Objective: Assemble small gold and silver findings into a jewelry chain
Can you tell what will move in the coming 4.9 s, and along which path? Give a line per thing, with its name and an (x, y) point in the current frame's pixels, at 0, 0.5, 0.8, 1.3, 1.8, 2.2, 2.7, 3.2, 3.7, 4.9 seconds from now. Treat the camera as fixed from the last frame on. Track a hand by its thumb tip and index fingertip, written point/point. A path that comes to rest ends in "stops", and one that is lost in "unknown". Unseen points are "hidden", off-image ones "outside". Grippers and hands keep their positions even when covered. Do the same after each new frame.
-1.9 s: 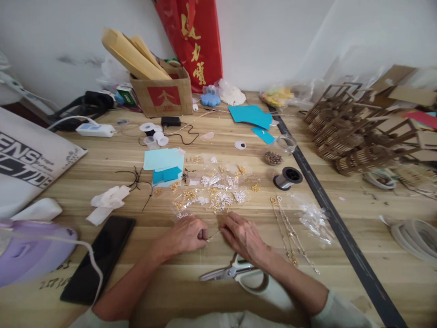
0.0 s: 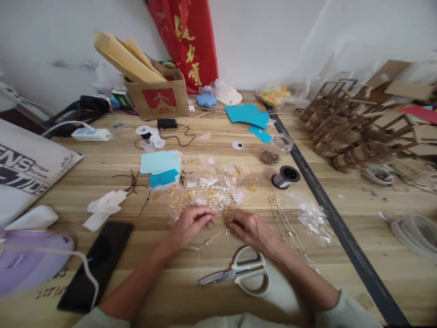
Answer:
thin beaded chain with ring clasp: (212, 238) (220, 230) (223, 229) (226, 232) (227, 229) (227, 231) (223, 232) stops
left hand: (213, 216)/(219, 215) (226, 222)/(224, 205) (227, 226)/(227, 208) (233, 227)/(229, 232) (231, 224)/(231, 228) (230, 224)/(231, 227) (226, 234)/(226, 232) (226, 234)/(225, 234) (224, 234)/(224, 233) (219, 234)/(220, 234)
right hand: (231, 225)/(229, 228) (228, 223)/(223, 223) (228, 225)/(226, 227) (233, 218)/(232, 220) (233, 218)/(230, 220) (235, 215)/(234, 220) (237, 227)/(235, 231) (236, 229)/(233, 233) (238, 231)/(234, 232) (238, 232)/(237, 235)

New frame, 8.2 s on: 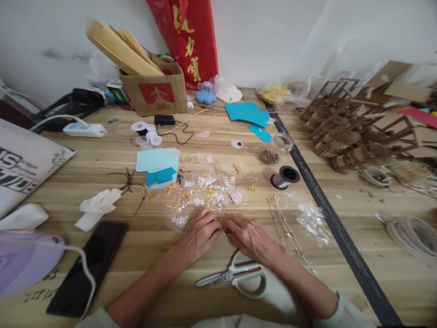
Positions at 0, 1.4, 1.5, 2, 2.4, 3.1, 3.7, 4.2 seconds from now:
left hand: (221, 229)/(220, 233) (218, 227)/(216, 233) (217, 226)/(215, 232) (217, 235)/(212, 238) (217, 231)/(212, 237) (216, 229)/(212, 236) (219, 228)/(215, 233) (220, 228)/(217, 234)

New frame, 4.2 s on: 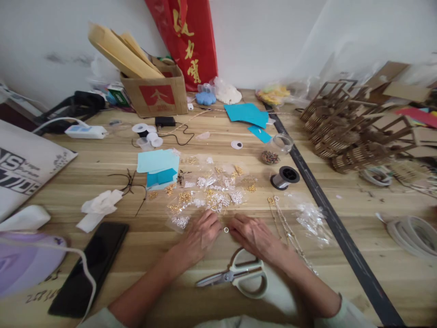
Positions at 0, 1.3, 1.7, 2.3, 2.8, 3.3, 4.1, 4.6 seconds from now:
left hand: (221, 229)/(218, 234) (215, 227)/(219, 230) (217, 228)/(221, 231) (216, 231)/(223, 231) (217, 230)/(224, 231) (222, 229)/(223, 229) (223, 230)/(222, 224) (223, 229)/(222, 233)
right hand: (233, 229)/(232, 233) (231, 227)/(229, 232) (230, 227)/(227, 232) (229, 228)/(226, 232) (228, 229)/(225, 233) (226, 230)/(225, 233) stops

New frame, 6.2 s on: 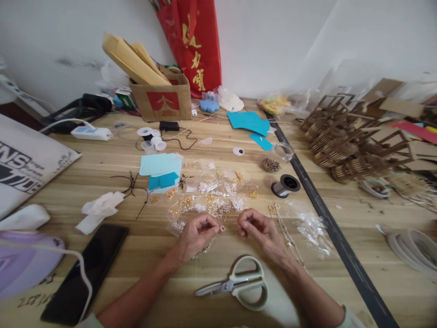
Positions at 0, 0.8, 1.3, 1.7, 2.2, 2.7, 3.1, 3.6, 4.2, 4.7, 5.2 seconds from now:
thin beaded chain with ring clasp: (218, 232) (220, 233) (222, 235) (223, 236) (223, 236) (222, 237) (221, 236) (222, 237) stops
left hand: (222, 229)/(218, 231) (220, 230)/(220, 236) (222, 233)/(223, 238) (223, 235)/(222, 239) (222, 236)/(222, 240) (221, 236)/(221, 240) (221, 236)/(221, 240) (220, 237)/(221, 241) (222, 235)/(222, 234) (222, 234)/(222, 235) (224, 236)/(224, 238)
right hand: (243, 222)/(242, 229) (237, 228)/(239, 235) (233, 231)/(233, 237) (230, 233)/(230, 239) (229, 235)/(226, 238) (231, 232)/(231, 236) (231, 229)/(235, 233) (232, 230)/(233, 233) (228, 232)/(230, 234) (225, 238)/(225, 241) (225, 239)/(223, 241)

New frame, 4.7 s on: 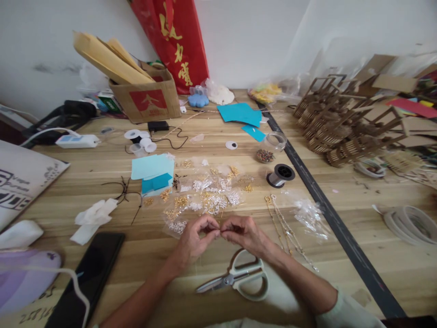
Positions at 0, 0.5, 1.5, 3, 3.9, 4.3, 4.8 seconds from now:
thin beaded chain with ring clasp: (221, 234) (222, 234) (221, 233) (218, 231) (213, 235) stops
left hand: (218, 231)/(218, 232) (220, 233)/(220, 235) (221, 230)/(221, 232) (214, 234)/(211, 242) (219, 227)/(215, 231) (215, 226)/(215, 229) (216, 225)/(214, 227)

